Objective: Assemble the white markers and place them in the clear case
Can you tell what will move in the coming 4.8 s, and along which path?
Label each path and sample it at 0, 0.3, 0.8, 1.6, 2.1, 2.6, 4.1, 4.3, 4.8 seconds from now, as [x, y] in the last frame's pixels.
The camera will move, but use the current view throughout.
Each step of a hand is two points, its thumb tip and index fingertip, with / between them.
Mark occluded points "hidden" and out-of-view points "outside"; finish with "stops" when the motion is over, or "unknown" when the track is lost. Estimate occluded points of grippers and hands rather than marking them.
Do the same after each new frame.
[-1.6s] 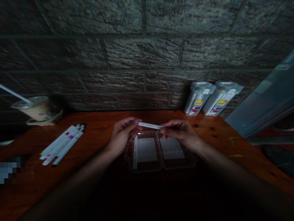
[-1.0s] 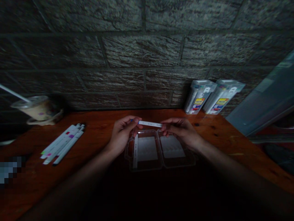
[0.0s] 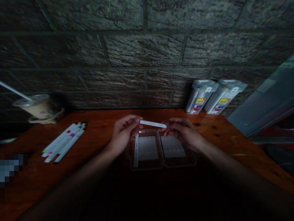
left hand: [141, 119]/[143, 119] [141, 119]/[143, 119] [141, 118]/[143, 119] [139, 117]/[141, 119] [139, 118]/[141, 118] [141, 119]/[143, 120] [146, 123]/[146, 120] [146, 122]/[147, 119] [152, 132]/[151, 129]
right hand: [165, 124]/[163, 124] [164, 124]/[164, 126] [165, 126]/[162, 124] [162, 130]/[159, 125] [163, 128]/[160, 124] [163, 123]/[163, 127] [165, 121]/[164, 120] [164, 123]/[163, 118] [159, 132]/[159, 127]

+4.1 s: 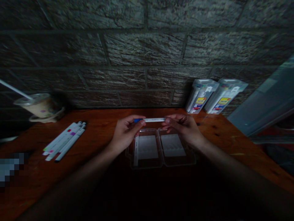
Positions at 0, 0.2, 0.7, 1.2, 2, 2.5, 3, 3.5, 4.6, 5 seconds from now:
white marker with blue caps: [153, 120] [153, 120] [155, 128] [155, 131] [155, 131] [158, 126] [160, 123] [160, 122] [159, 125] [160, 130]
left hand: [146, 122]/[146, 119] [146, 121]/[147, 118] [152, 131]/[151, 128] [154, 135]/[155, 133] [154, 135]/[155, 132] [151, 130]/[151, 125] [145, 123]/[150, 120] [146, 125]/[152, 119] [150, 127]/[151, 124] [156, 132]/[154, 131]
right hand: [165, 120]/[164, 119] [164, 122]/[163, 118] [159, 131]/[159, 126] [157, 136]/[156, 132] [157, 136]/[156, 132] [160, 129]/[160, 126] [164, 123]/[163, 120] [167, 122]/[165, 120] [161, 126]/[163, 124] [157, 134]/[161, 132]

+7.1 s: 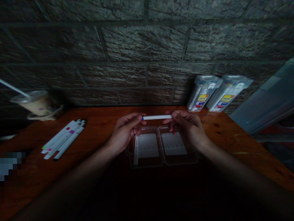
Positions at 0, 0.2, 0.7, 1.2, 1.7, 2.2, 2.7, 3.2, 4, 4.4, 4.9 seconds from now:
white marker with blue caps: [157, 117] [159, 116] [162, 114] [163, 115] [161, 116] [159, 118] [160, 127] [163, 129] [159, 125] [154, 121] [153, 119]
left hand: [144, 116]/[146, 115] [144, 116]/[147, 113] [145, 119]/[150, 111] [147, 119]/[151, 114] [146, 118]/[149, 116] [148, 121]/[147, 119] [155, 129]/[153, 128] [157, 132]/[159, 130] [152, 125]/[153, 123] [146, 119]/[147, 118] [144, 117]/[144, 116]
right hand: [172, 113]/[166, 115] [173, 111]/[168, 114] [174, 109]/[173, 114] [174, 109]/[173, 114] [174, 109]/[173, 116] [169, 114]/[169, 117] [158, 131]/[161, 128] [157, 133]/[165, 131] [159, 128]/[162, 124] [164, 120]/[164, 119] [168, 117]/[163, 116]

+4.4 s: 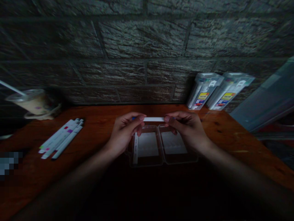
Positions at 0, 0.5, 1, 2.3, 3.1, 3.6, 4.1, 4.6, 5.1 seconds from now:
white marker with blue caps: [153, 119] [153, 117] [154, 116] [162, 115] [158, 120] [161, 128] [161, 128] [160, 124] [156, 118]
left hand: [145, 117]/[146, 117] [144, 115]/[144, 115] [144, 114]/[145, 116] [146, 115]/[151, 118] [149, 120]/[148, 118] [156, 131]/[155, 132] [155, 132]/[157, 134] [153, 127]/[153, 128] [146, 119]/[146, 123]
right hand: [164, 119]/[164, 118] [168, 115]/[163, 115] [168, 114]/[165, 114] [171, 110]/[171, 115] [162, 122]/[163, 124] [158, 132]/[161, 131] [156, 132]/[164, 132] [159, 125]/[163, 123] [169, 114]/[166, 113]

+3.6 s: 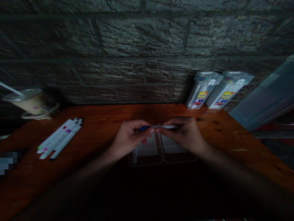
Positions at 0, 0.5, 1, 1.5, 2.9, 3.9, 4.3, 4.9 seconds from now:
white marker with blue caps: [160, 127] [160, 127] [159, 123] [155, 117] [161, 113] [159, 114] [159, 114] [155, 118]
left hand: [155, 130]/[154, 131] [154, 132]/[156, 133] [152, 126]/[153, 127] [146, 119]/[146, 123] [144, 118]/[150, 110] [142, 114]/[146, 113] [143, 114]/[146, 114] [147, 120]/[146, 117]
right hand: [157, 131]/[160, 130] [155, 131]/[164, 131] [158, 125]/[163, 122] [168, 113]/[165, 112] [173, 107]/[171, 113] [172, 106]/[171, 115] [170, 107]/[170, 114] [163, 117]/[164, 116]

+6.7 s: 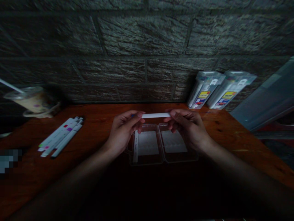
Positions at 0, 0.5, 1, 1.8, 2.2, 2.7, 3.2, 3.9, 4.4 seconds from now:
white marker with blue caps: [154, 115] [160, 113] [159, 115] [160, 127] [156, 119] [159, 114] [162, 113] [163, 125] [163, 128]
left hand: [144, 114]/[145, 114] [142, 113]/[148, 110] [145, 114]/[149, 112] [157, 128]/[153, 129] [148, 118]/[147, 120] [143, 112]/[147, 110] [146, 116]/[151, 108] [155, 126]/[155, 124] [157, 127]/[155, 131]
right hand: [170, 111]/[166, 113] [174, 105]/[173, 114] [171, 108]/[171, 115] [156, 130]/[161, 127] [167, 114]/[167, 120] [172, 108]/[171, 115] [172, 108]/[173, 116] [158, 128]/[160, 127] [156, 132]/[160, 131]

